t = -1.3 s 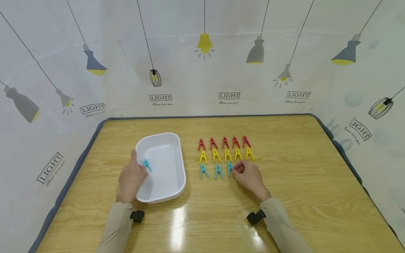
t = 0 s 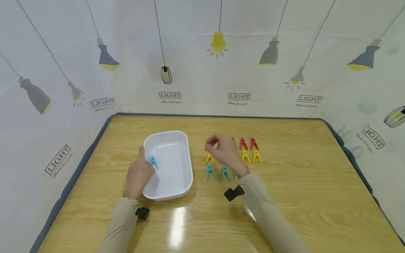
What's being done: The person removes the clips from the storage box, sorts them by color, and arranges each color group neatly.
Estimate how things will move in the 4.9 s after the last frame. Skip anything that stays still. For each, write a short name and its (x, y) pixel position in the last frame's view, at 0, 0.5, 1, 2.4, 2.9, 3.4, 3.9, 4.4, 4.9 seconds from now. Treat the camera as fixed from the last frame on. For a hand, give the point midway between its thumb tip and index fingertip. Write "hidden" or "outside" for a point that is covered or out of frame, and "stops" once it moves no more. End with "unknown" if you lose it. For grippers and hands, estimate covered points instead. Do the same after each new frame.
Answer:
light blue clothespin: (154, 162) (154, 162) (154, 162) (152, 161) (155, 161) (156, 153) (157, 147) (161, 143) (166, 144)
right hand: (206, 144) (181, 141) (168, 141) (158, 157) (163, 158) (163, 152) (163, 147) (167, 145) (172, 145)

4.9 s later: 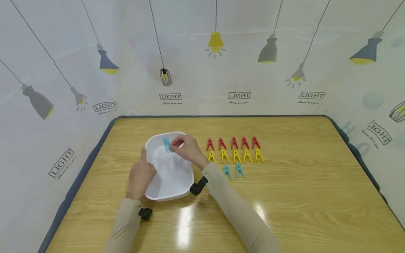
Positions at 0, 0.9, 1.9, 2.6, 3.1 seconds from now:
light blue clothespin: (167, 145) (182, 148) (213, 152) (235, 156) (247, 164)
right hand: (173, 145) (187, 149) (216, 154) (238, 158) (249, 163)

